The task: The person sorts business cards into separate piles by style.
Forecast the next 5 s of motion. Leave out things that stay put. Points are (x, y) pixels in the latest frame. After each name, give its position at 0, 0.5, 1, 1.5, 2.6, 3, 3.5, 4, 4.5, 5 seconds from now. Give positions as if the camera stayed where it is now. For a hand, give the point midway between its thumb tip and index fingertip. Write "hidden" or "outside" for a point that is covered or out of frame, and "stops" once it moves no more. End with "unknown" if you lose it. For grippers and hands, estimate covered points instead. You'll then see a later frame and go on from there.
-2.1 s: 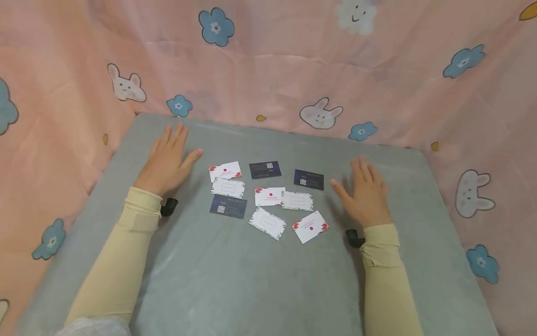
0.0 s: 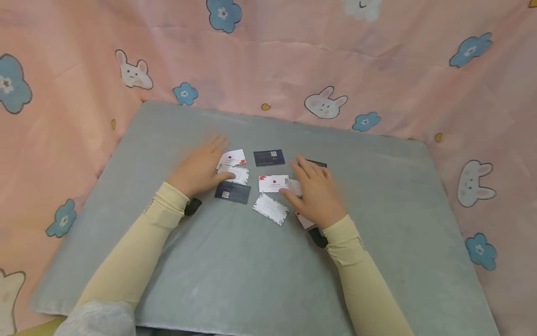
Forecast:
left hand: (240, 158) (272, 202) (265, 196) (272, 197) (234, 158) (235, 149) (257, 164) (285, 179) (283, 182) (279, 184)
right hand: (295, 176) (287, 208) (282, 204) (286, 202) (245, 158) (247, 152) (274, 163) (298, 177) (300, 181) (285, 184)

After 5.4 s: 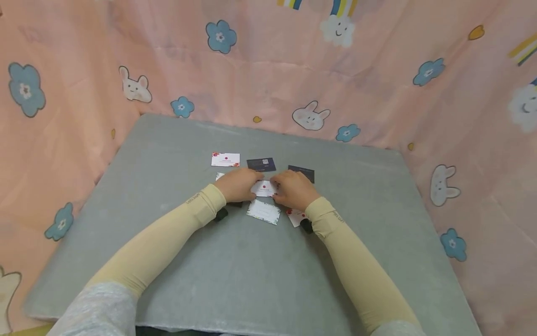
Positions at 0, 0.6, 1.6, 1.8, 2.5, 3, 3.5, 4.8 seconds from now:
white business card with red flowers: (263, 189) (248, 182) (225, 161) stops
white business card with red flowers: (296, 217) (296, 217) (296, 217) (296, 217) (296, 217) (296, 217) (304, 215) (258, 215)
left hand: (267, 187) (250, 181) (228, 158) (229, 159) (227, 161) (294, 205) (306, 215) (261, 214)
right hand: (279, 189) (266, 182) (239, 160) (238, 162) (240, 164) (309, 207) (316, 218) (273, 218)

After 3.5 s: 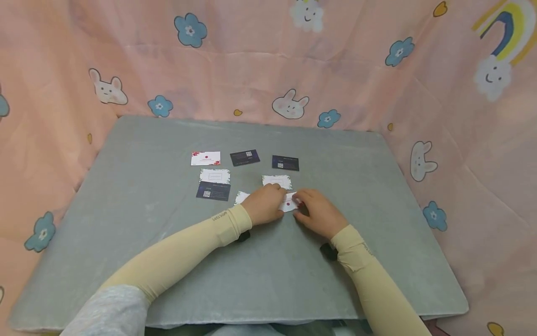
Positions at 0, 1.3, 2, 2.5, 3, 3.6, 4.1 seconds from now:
white business card with red flowers: (289, 203) (244, 207) (202, 179) (205, 160) (207, 159) (192, 155) hidden
left hand: (291, 203) (247, 206) (206, 178) (209, 157) (213, 158) (253, 156) (248, 158)
right hand: (302, 205) (259, 208) (217, 178) (219, 158) (219, 158) (259, 150) (259, 157)

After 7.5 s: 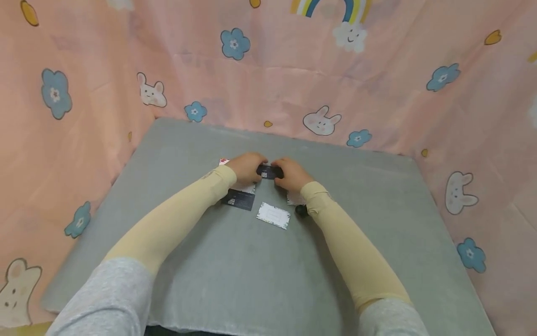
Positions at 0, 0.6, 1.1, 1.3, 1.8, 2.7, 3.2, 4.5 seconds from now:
dark navy business card: (240, 200) (237, 198) (239, 201) (238, 203) (251, 192) (271, 173) (274, 173) (276, 178)
left hand: (271, 170) (240, 196) (242, 200) (240, 202) (254, 192) (272, 171) (275, 174) (274, 180)
right hand: (280, 172) (252, 201) (253, 203) (253, 203) (264, 191) (280, 173) (283, 174) (283, 181)

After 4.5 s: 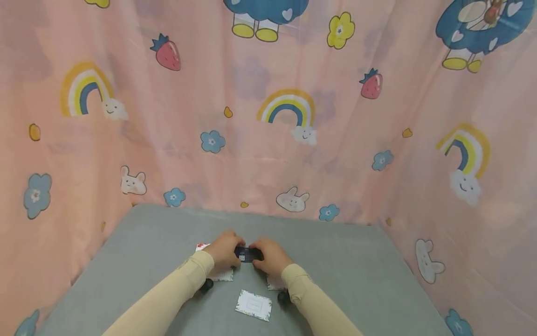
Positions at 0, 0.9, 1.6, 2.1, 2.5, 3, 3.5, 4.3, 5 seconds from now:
white business card with green leaves: (223, 275) (223, 275) (215, 269) (214, 273) (215, 274) (235, 269) (285, 257) (282, 256) (283, 253)
white business card with green leaves: (274, 284) (274, 284) (274, 284) (274, 284) (274, 284) (274, 284) (274, 284) (274, 284) (287, 285)
left hand: (250, 252) (229, 258) (219, 269) (220, 270) (220, 274) (241, 267) (287, 255) (287, 256) (287, 279)
right hand: (259, 252) (232, 258) (227, 267) (228, 270) (230, 272) (246, 266) (293, 255) (294, 257) (293, 280)

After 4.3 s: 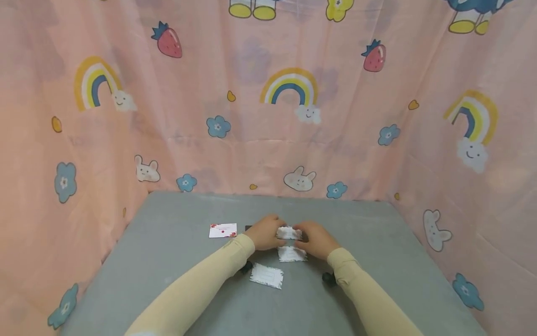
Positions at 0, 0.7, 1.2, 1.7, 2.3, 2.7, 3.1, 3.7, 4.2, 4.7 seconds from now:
white business card with green leaves: (292, 254) (291, 256) (292, 255) (290, 240) (288, 231) stops
left hand: (294, 234) (295, 254) (295, 254) (294, 239) (291, 230) (291, 230) (288, 230) (270, 268) stops
right hand: (301, 235) (300, 255) (301, 254) (300, 240) (297, 230) (297, 231) (298, 232) (279, 274) stops

